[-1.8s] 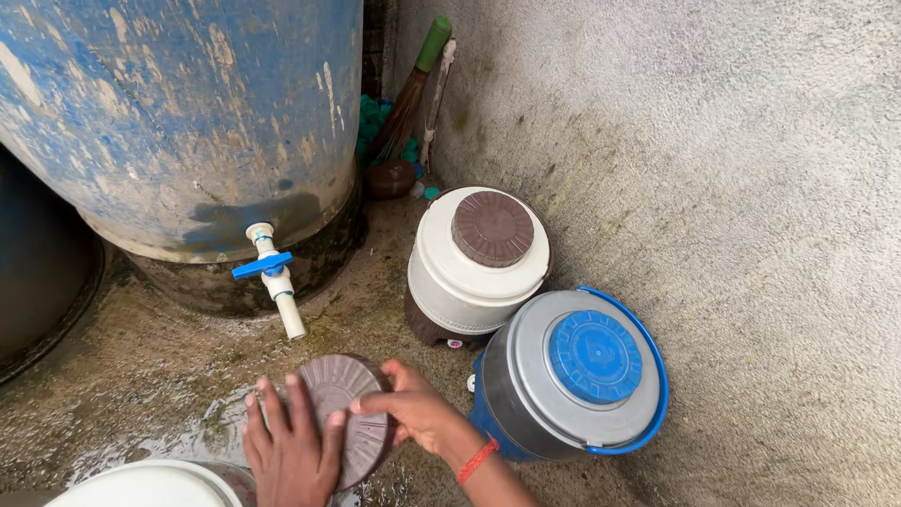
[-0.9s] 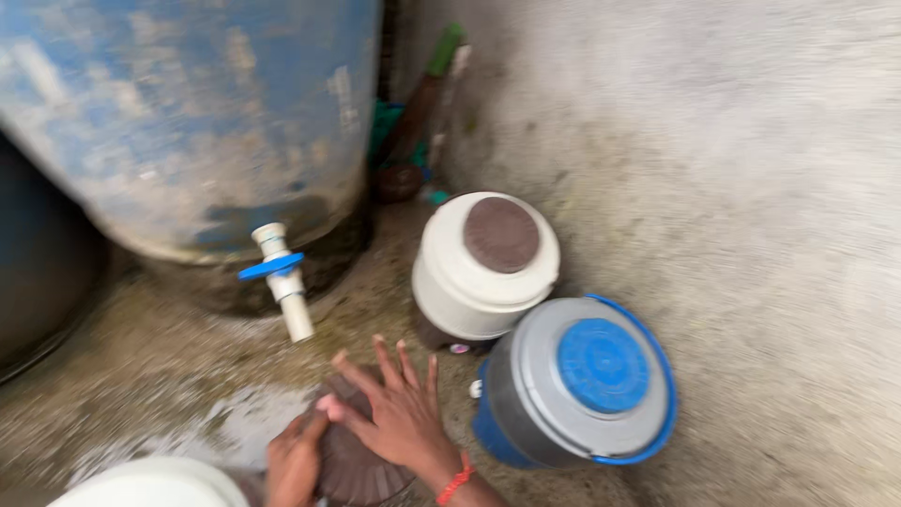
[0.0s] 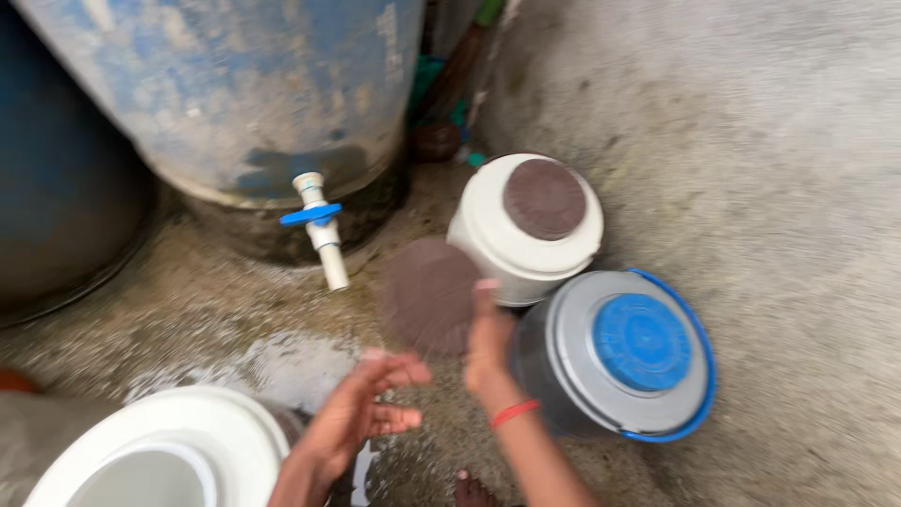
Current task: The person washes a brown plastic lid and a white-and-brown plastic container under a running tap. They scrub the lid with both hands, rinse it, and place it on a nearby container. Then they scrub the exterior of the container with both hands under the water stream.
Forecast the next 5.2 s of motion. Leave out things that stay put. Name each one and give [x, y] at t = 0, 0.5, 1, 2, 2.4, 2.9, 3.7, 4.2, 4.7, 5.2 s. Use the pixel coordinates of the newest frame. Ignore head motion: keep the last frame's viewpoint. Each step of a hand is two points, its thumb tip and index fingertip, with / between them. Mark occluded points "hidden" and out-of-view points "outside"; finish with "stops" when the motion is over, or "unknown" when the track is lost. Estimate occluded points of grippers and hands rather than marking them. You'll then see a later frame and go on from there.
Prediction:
round brown plastic lid: [434, 299] [335, 344] [357, 360] [552, 190] [554, 177] [560, 183] [562, 194] stops
white-and-brown container with handwriting: [169, 458] [169, 458] [169, 458] [169, 458] [169, 458] [169, 458] [169, 458] outside [189, 494] [305, 455]
left hand: [369, 349]/[404, 367] [318, 342]/[317, 345] [329, 337]/[316, 344] [365, 368]/[363, 369] [366, 369]/[364, 370] [366, 369]/[362, 370] [264, 364]/[232, 362] [227, 371]/[190, 367] [204, 384]/[105, 387] [391, 377]/[333, 363]
right hand: [484, 284]/[470, 309] [361, 367]/[381, 327] [411, 339]/[412, 309] [576, 189]/[591, 202] [583, 171]/[585, 168] [528, 225]/[542, 190] [298, 433]/[289, 409] [310, 459]/[325, 427] outside/[325, 463] [431, 401]/[440, 408]

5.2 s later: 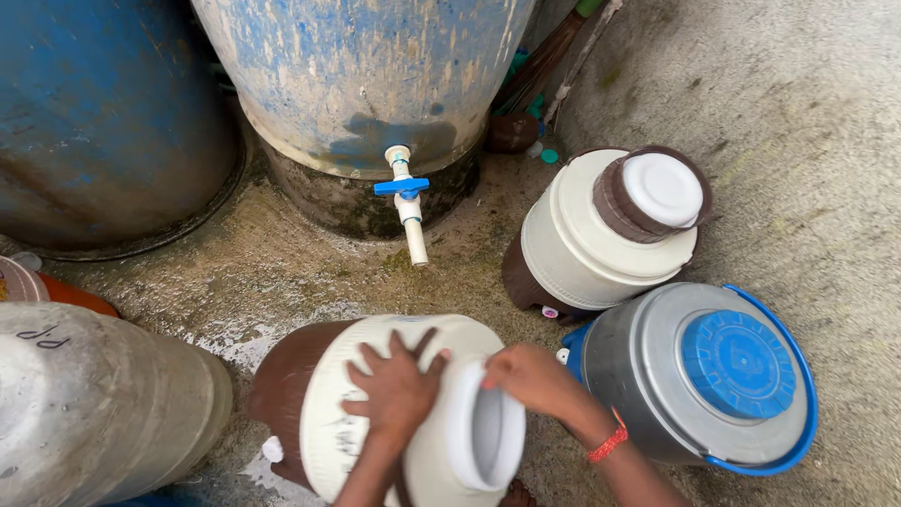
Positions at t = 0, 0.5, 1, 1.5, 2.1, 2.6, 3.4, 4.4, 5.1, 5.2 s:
white-and-brown container with handwriting: [387, 408] [434, 393] [416, 370] [420, 364] [423, 349] stops
left hand: [447, 355]/[391, 333] [319, 368]/[307, 393] [317, 348]/[316, 368] [366, 346]/[324, 331] [418, 340]/[396, 309] [422, 330]/[398, 300] [419, 327]/[396, 298] [417, 326]/[394, 297] [422, 339]/[400, 308] [422, 339]/[400, 308]
right hand: [485, 385]/[491, 393] [549, 336]/[539, 354] [532, 306]/[508, 320] [510, 299]/[510, 314] [431, 178]/[446, 144] [378, 183]/[408, 191] [386, 192]/[401, 207] [390, 206]/[394, 202] [392, 211]/[407, 177] [392, 210]/[413, 180]

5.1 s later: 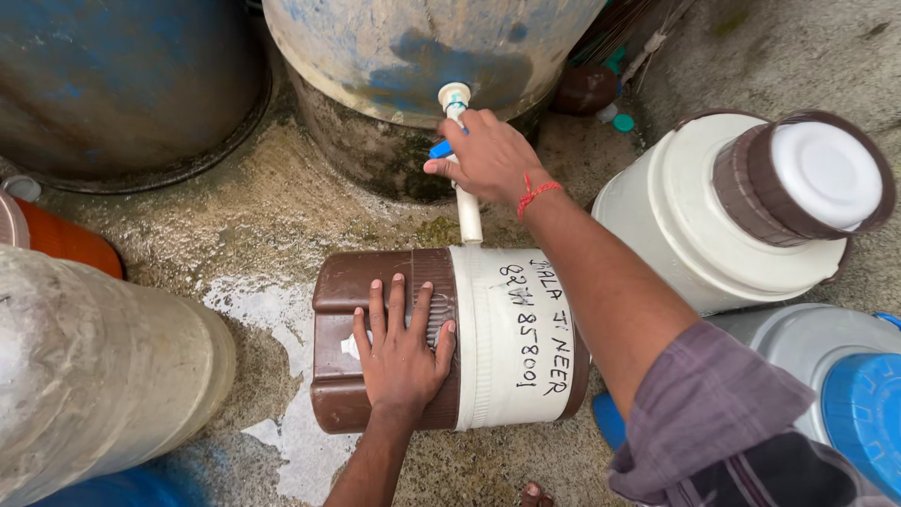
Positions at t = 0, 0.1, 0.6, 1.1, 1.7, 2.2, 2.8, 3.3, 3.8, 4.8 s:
white-and-brown container with handwriting: [450, 339] [450, 339] [450, 339] [447, 338] [449, 336] [450, 336] [447, 335] [446, 328] [434, 331] [427, 330]
left hand: [446, 323]/[424, 284] [447, 323]/[424, 284] [446, 324]/[424, 284] [446, 322]/[424, 283] [447, 318]/[425, 279] [447, 318]/[425, 280] [439, 320]/[421, 281] [476, 296]/[462, 264] [475, 267]/[457, 250] [445, 262]/[432, 260]
right hand: [426, 168]/[448, 128] [426, 167]/[454, 133] [422, 161]/[467, 132] [416, 136]/[453, 141] [432, 145]/[445, 152] [492, 190]/[505, 168] [479, 258]/[486, 246] [486, 320]/[490, 276] [467, 327]/[486, 288] [455, 329]/[472, 286]

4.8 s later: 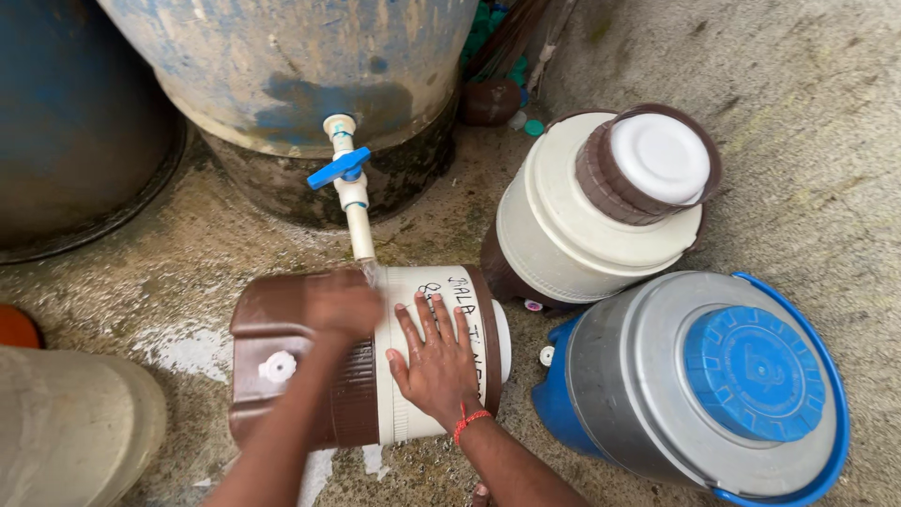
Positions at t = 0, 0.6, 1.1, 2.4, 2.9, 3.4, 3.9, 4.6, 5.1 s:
white-and-brown container with handwriting: [369, 356] [369, 357] [370, 358] [366, 359] [365, 361] [363, 351] [376, 349] [389, 348] [387, 346]
left hand: [380, 287]/[371, 286] [407, 298]/[387, 283] [405, 288]/[384, 278] [374, 295]/[355, 285] [331, 317]/[305, 297] [396, 396]/[355, 311] [390, 345]/[364, 302] stops
right hand: [392, 351]/[405, 306] [392, 353]/[406, 306] [393, 352]/[409, 306] [388, 357]/[402, 308] [391, 360]/[395, 311] [373, 340]/[390, 290] [365, 274]/[372, 266] [345, 282]/[365, 277] [409, 280]/[419, 263]

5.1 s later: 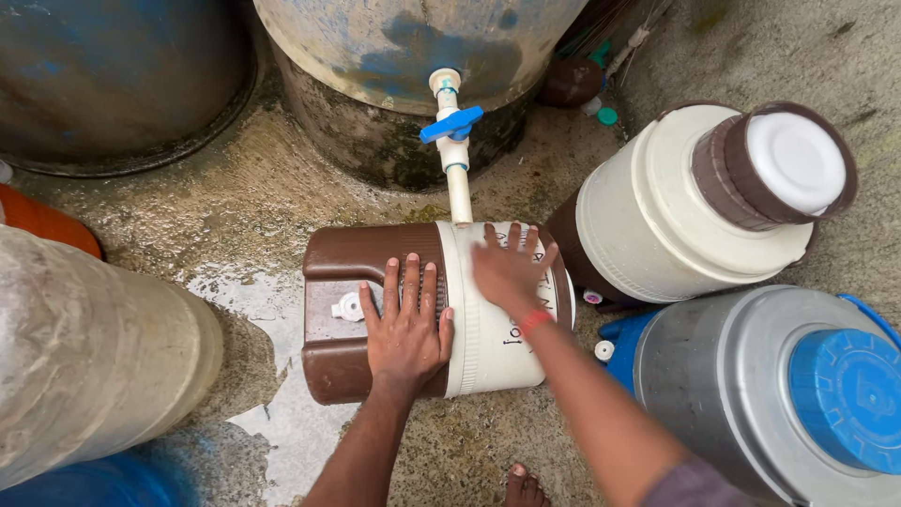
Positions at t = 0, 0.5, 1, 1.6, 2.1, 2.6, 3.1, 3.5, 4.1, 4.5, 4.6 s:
white-and-brown container with handwriting: [438, 310] [439, 306] [439, 311] [441, 316] [431, 331] [433, 346] [422, 338] [440, 337] stops
left hand: [446, 310]/[427, 267] [442, 299]/[426, 258] [442, 318]/[428, 272] [458, 317]/[450, 277] [454, 366]/[434, 291] [457, 403]/[442, 333] [434, 384]/[417, 315] [473, 387]/[449, 321] [462, 395]/[444, 326] stops
right hand: [467, 248]/[477, 233] [493, 266]/[495, 232] [453, 281]/[469, 243] [489, 399]/[527, 381] [478, 351]/[502, 310] [452, 373]/[484, 308] [452, 294]/[455, 266] [449, 284]/[458, 270] [446, 290]/[463, 269] [442, 277]/[469, 282] [425, 287]/[454, 289]

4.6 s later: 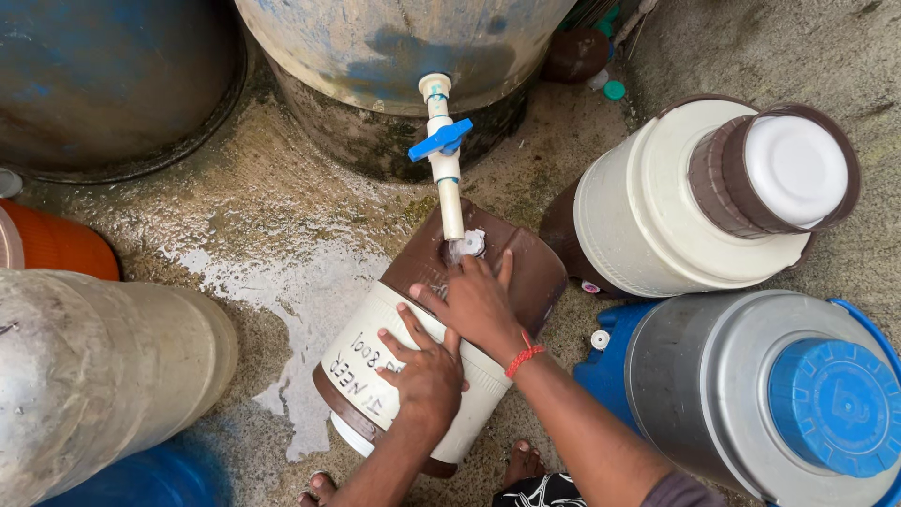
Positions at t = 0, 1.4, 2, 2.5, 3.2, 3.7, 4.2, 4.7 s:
white-and-brown container with handwriting: [438, 335] [446, 336] [459, 354] [408, 321] [395, 323] [398, 329] [402, 330] [410, 328]
left hand: [467, 387]/[450, 318] [462, 371]/[462, 325] [359, 360]/[358, 393] [305, 277]/[287, 306] [302, 286]/[277, 274] [331, 293]/[288, 279] [334, 298]/[293, 282] [390, 287]/[346, 262]
right hand: [425, 284]/[455, 282] [475, 268]/[481, 235] [504, 276]/[515, 270] [490, 290]/[502, 307] [457, 288]/[462, 279] [398, 304]/[416, 259] [404, 295]/[426, 252] [492, 252]/[510, 234]

